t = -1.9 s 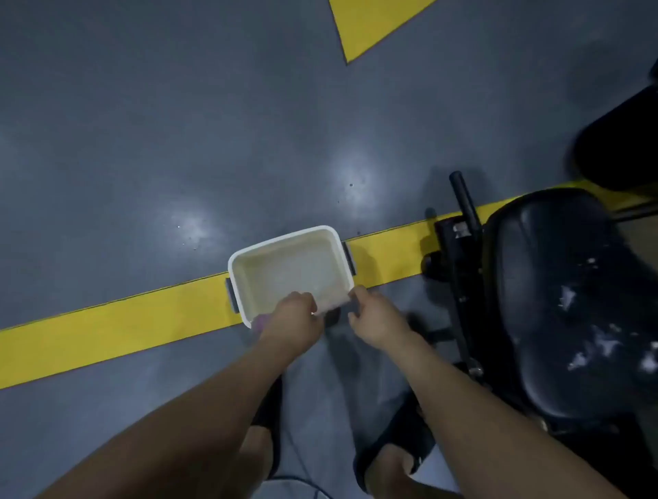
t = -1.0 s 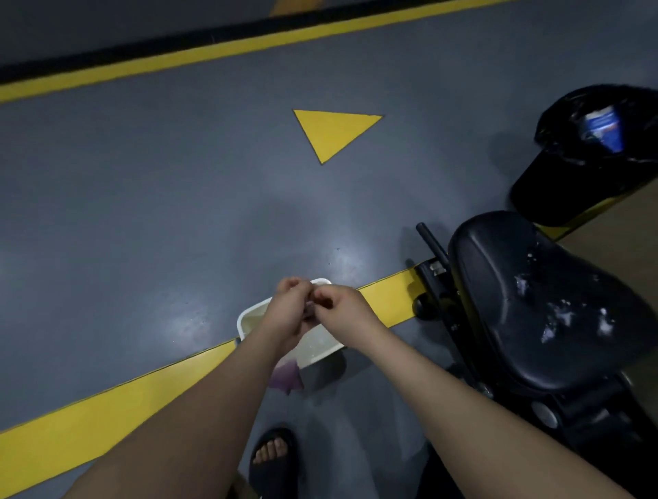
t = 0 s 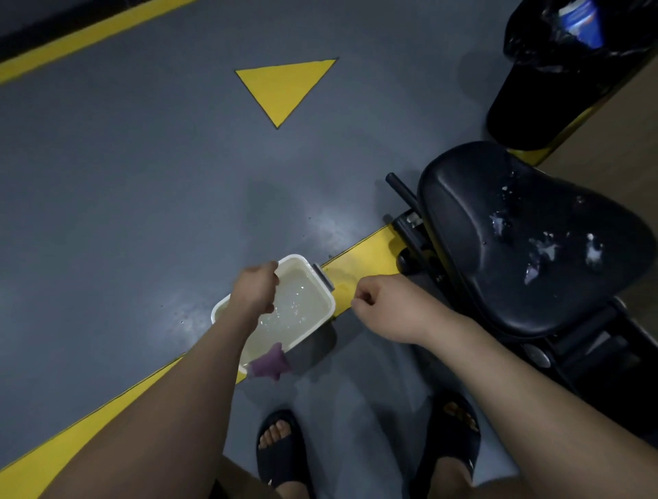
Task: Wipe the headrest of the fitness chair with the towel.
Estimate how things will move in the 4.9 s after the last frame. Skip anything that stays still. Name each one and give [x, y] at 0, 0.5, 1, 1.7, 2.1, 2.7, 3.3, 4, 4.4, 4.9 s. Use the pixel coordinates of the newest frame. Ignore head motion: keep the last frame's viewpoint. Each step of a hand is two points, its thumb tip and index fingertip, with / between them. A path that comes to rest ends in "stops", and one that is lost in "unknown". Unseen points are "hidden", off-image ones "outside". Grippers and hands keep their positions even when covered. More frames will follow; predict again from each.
small pale pink towel: [326, 273] [369, 258] [656, 306] [588, 296] [572, 299] [530, 282] [518, 285] [529, 306] [572, 292] [513, 314]
left hand: [275, 265]/[273, 281] [370, 251]/[376, 257] [615, 285]/[617, 279] [563, 271]/[582, 272] [501, 263]/[495, 242] [488, 282]/[487, 237] [480, 281]/[487, 237] [486, 282]/[488, 236] [495, 281]/[489, 236] [487, 288]/[489, 240]
right hand: [357, 296]/[360, 307] [436, 286]/[434, 264] outside [610, 290]/[610, 282] [582, 298]/[579, 288] [537, 292]/[528, 280] [518, 288]/[522, 289] [539, 326]/[527, 310] [581, 315]/[571, 273] [525, 331]/[515, 322]

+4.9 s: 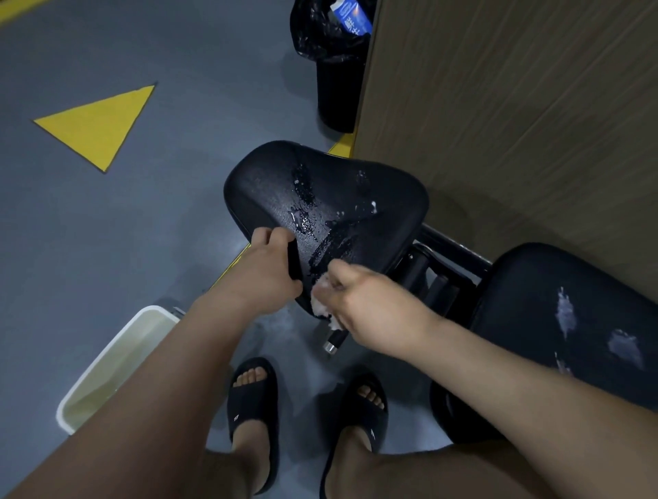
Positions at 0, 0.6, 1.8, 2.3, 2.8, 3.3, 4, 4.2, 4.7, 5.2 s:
small pale pink towel: [323, 298] [382, 229] [372, 170] [336, 160] [334, 161] [385, 198] [381, 232] [410, 198] [426, 225] [419, 235]
left hand: [299, 281]/[291, 235] [311, 280]/[292, 234] [320, 278]/[295, 233] [318, 273]/[294, 234] [317, 276]/[295, 235] [319, 277]/[296, 232] stops
right hand: [338, 310]/[325, 306] [392, 231]/[376, 220] [392, 175]/[372, 162] [355, 163]/[335, 160] [354, 161]/[327, 161] [404, 225]/[378, 214] [401, 253]/[376, 240] [419, 223]/[406, 201] [429, 244]/[418, 236] [415, 249]/[406, 243]

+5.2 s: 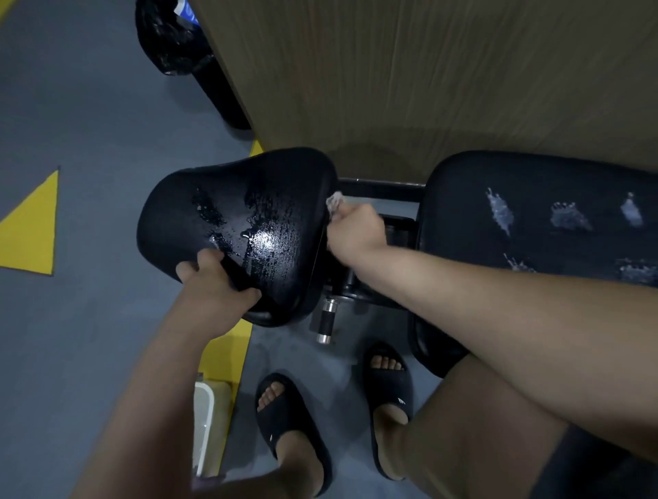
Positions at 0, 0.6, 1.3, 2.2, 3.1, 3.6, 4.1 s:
small pale pink towel: [335, 203] [318, 253] [327, 253] [308, 311] [302, 284] [287, 243] [271, 191]
left hand: [257, 288]/[218, 253] [258, 288]/[219, 252] [257, 292]/[217, 256] [254, 293]/[217, 255] [255, 292]/[218, 255] [254, 295]/[218, 256] [250, 296]/[201, 257]
right hand: [336, 218]/[329, 215] [324, 265]/[312, 268] [330, 274]/[319, 250] [309, 316]/[301, 315] [301, 293]/[307, 263] [291, 260]/[285, 229] [277, 192]/[263, 172]

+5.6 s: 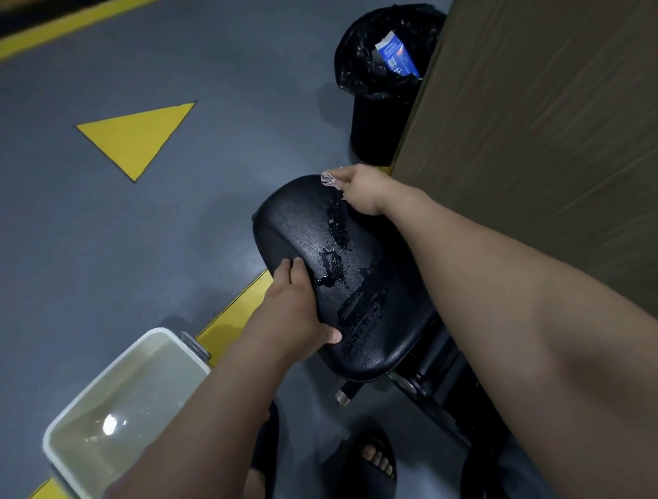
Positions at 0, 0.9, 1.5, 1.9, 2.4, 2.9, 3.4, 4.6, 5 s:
small pale pink towel: [331, 180] [338, 193] [313, 191] [307, 190] [351, 219] [344, 231] [300, 184] [365, 223] [389, 253]
right hand: [335, 183]/[325, 175] [344, 203]/[331, 180] [326, 198]/[309, 162] [316, 194]/[298, 175] [368, 241]/[340, 228] [352, 253]/[335, 226] [303, 197]/[291, 181] [378, 246]/[353, 215] [411, 280]/[379, 249]

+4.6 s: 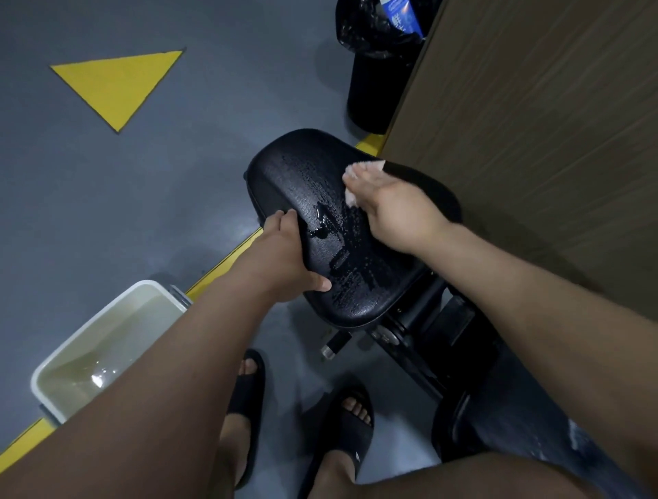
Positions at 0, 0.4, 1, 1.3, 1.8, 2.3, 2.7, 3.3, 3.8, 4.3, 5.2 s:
small pale pink towel: [361, 179] [383, 210] [370, 271] [423, 198] [337, 238] [333, 278] [339, 224] [339, 233] [302, 161] [315, 184] [288, 184]
left hand: [329, 284]/[287, 203] [327, 283]/[288, 204] [327, 284]/[289, 206] [327, 284]/[288, 205] [308, 282]/[283, 213] [285, 257]/[269, 226] [286, 247]/[270, 220] [336, 245]/[337, 235] [295, 172]/[295, 141] [320, 193]/[321, 161] [294, 201]/[278, 161]
right hand: [373, 203]/[349, 170] [403, 237]/[373, 205] [390, 302]/[356, 274] [434, 218]/[415, 189] [359, 257]/[323, 234] [366, 306]/[319, 286] [354, 256]/[326, 218] [386, 218]/[381, 208] [386, 221]/[381, 211] [389, 221]/[385, 211] [384, 220]/[385, 210]

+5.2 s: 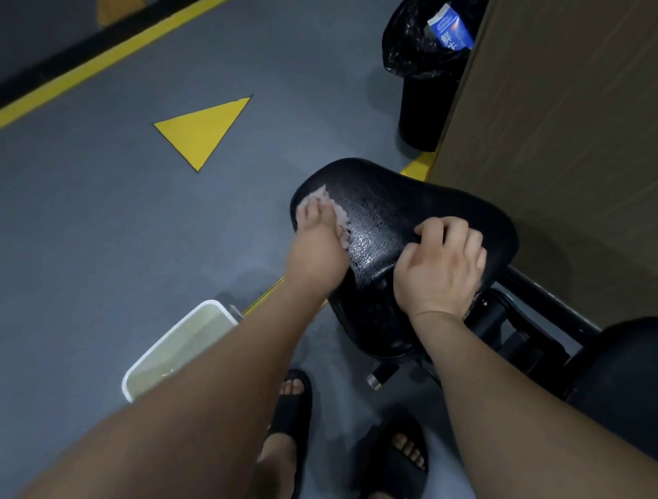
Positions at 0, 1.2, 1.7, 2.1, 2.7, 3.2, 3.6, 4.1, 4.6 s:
small pale pink towel: [326, 213] [323, 231] [332, 263] [363, 333] [333, 274] [337, 287] [308, 237] [306, 226] [307, 205]
left hand: [332, 230]/[318, 192] [331, 244]/[316, 213] [338, 279]/[322, 245] [386, 353]/[352, 312] [338, 274]/[320, 262] [342, 285]/[318, 270] [313, 244]/[311, 230] [311, 228]/[317, 226] [314, 199]/[316, 209]

